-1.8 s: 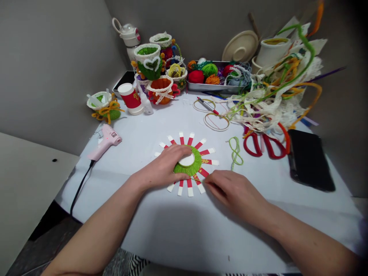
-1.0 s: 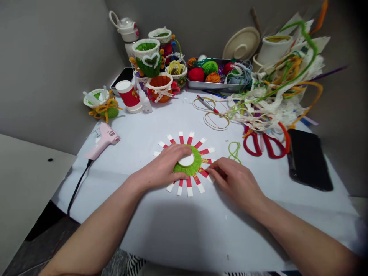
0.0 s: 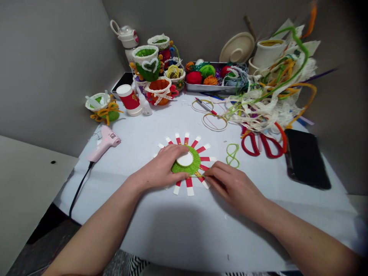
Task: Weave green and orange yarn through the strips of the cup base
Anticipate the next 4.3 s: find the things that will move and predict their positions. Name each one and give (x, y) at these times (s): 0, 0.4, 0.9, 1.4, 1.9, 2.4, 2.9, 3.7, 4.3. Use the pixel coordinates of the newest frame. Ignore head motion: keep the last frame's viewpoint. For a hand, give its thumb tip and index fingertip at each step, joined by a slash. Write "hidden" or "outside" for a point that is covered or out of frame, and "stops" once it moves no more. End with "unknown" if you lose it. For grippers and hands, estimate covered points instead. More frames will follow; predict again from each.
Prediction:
green yarn strand: (232, 156) (232, 160) (234, 157) (236, 155) (234, 158) (231, 162) (232, 166) (232, 163) (233, 162)
left hand: (187, 174)/(192, 154) (191, 175)/(194, 155) (189, 175)/(193, 155) (192, 171)/(191, 152) (179, 165)/(194, 157) (191, 175)/(194, 156) (192, 180)/(196, 158) (192, 171)/(191, 151) (187, 172)/(194, 156)
right hand: (208, 177)/(204, 179) (215, 189)/(214, 198) (214, 175)/(214, 181) (210, 164)/(212, 169) (208, 173)/(204, 177) (214, 185)/(211, 191) (218, 186)/(220, 195) (208, 165)/(209, 169) (209, 175)/(206, 180)

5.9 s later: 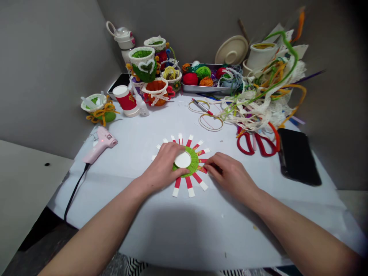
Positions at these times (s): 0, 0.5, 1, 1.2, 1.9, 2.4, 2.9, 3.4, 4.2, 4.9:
green yarn strand: hidden hidden (221, 170) (223, 175) hidden hidden (196, 180) (225, 175) (229, 171) (233, 167)
left hand: (187, 169)/(187, 152) (179, 166)/(188, 153) (180, 173)/(192, 155) (180, 173)/(192, 155) (186, 176)/(190, 154) (178, 164)/(188, 150) (186, 175)/(191, 155) (187, 175)/(193, 155) (190, 175)/(194, 156) (179, 168)/(191, 156)
right hand: (206, 164)/(206, 168) (207, 172)/(203, 176) (210, 191)/(211, 200) (210, 194)/(214, 204) (205, 165)/(208, 170) (204, 171)/(200, 174) (206, 179)/(202, 184) (209, 191)/(213, 201) (206, 167)/(208, 172) (206, 176)/(201, 179)

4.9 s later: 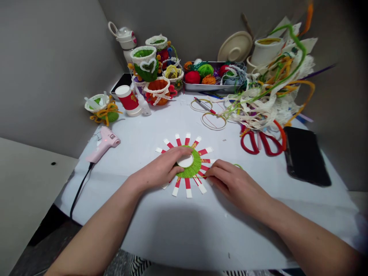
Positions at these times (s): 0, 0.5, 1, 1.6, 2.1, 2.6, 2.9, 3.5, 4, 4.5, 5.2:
green yarn strand: (237, 166) (236, 170) (234, 176) (204, 169) (201, 171) (198, 174) (196, 176) (199, 185) hidden hidden (199, 180)
left hand: (181, 167)/(194, 156) (187, 175)/(196, 155) (189, 177)/(197, 155) (190, 175)/(197, 156) (186, 166)/(194, 152) (190, 168)/(196, 155) (191, 173)/(195, 157) (190, 173)/(196, 156) (190, 173)/(196, 157) (189, 168)/(195, 154) (192, 179)/(197, 163)
right hand: (209, 176)/(204, 178) (212, 181)/(208, 187) (212, 192)/(216, 201) (207, 166)/(210, 171) (206, 172)/(203, 175) (204, 175)/(200, 177) (206, 175)/(202, 178) (210, 191)/(214, 199) (207, 166)/(212, 171) (207, 167)/(207, 171) (211, 182)/(205, 186)

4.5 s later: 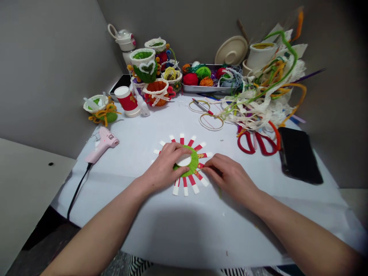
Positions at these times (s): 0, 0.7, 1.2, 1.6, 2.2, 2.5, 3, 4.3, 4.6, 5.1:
green yarn strand: hidden (197, 179) (197, 187) (201, 173) (200, 177) (199, 178) (198, 181) (204, 160) (204, 163) (203, 169)
left hand: (188, 168)/(193, 154) (191, 178)/(195, 163) (190, 180)/(195, 163) (189, 180)/(195, 163) (187, 169)/(193, 154) (182, 167)/(192, 157) (188, 177)/(194, 160) (189, 177)/(195, 160) (189, 173)/(193, 157) (181, 165)/(198, 157)
right hand: (205, 167)/(205, 171) (209, 181)/(203, 185) (211, 191)/(214, 203) (207, 170)/(207, 175) (204, 169)/(204, 173) (203, 174)/(201, 178) (212, 179)/(208, 185) (212, 154)/(211, 158) (211, 154)/(210, 158) (210, 163)/(207, 167)

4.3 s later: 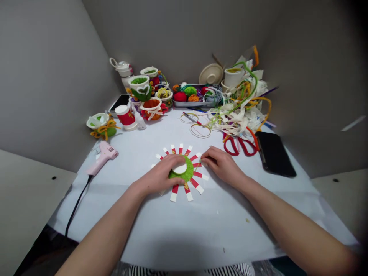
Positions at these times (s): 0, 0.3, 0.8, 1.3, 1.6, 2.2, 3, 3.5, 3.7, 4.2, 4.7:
green yarn strand: (197, 164) (197, 167) (197, 173) (196, 178) (198, 180) (201, 182) (200, 191) (199, 167) (198, 169) (197, 174) (196, 180)
left hand: (184, 180)/(188, 164) (184, 177)/(187, 162) (176, 170)/(191, 162) (187, 177)/(191, 163) (187, 181)/(194, 165) (187, 181)/(194, 165) (188, 182)/(192, 166) (187, 182)/(192, 166) (188, 180)/(193, 166) (181, 169)/(191, 162) (191, 179)/(190, 166)
right hand: (203, 158)/(203, 162) (202, 158)/(202, 162) (202, 166)/(199, 170) (207, 176)/(206, 183) (207, 189)/(211, 199) (211, 179)/(213, 186) (211, 195)/(210, 201) (204, 166)/(204, 170) (202, 164)/(202, 168) (199, 171)/(200, 176) (203, 177)/(201, 181)

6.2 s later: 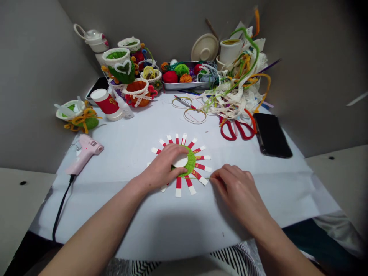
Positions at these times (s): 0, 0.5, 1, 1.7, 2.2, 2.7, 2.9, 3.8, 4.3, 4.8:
green yarn strand: (201, 179) (198, 159) (196, 163) (198, 164) (200, 166) (200, 175) (201, 176) (208, 159) hidden hidden
left hand: (187, 168)/(191, 156) (187, 170)/(191, 156) (181, 161)/(190, 155) (183, 167)/(195, 171) (184, 166)/(196, 166) (184, 171)/(198, 176) (184, 171)/(199, 175) (177, 158)/(191, 157) (177, 153)/(187, 137) (180, 155)/(184, 138)
right hand: (213, 176)/(213, 183) (203, 157)/(205, 162) (200, 162)/(201, 166) (202, 161)/(204, 167) (205, 165)/(205, 169) (206, 173)/(207, 179) (207, 175)/(207, 180) (220, 158)/(217, 163) (208, 141)/(205, 145) (198, 138)/(196, 143)

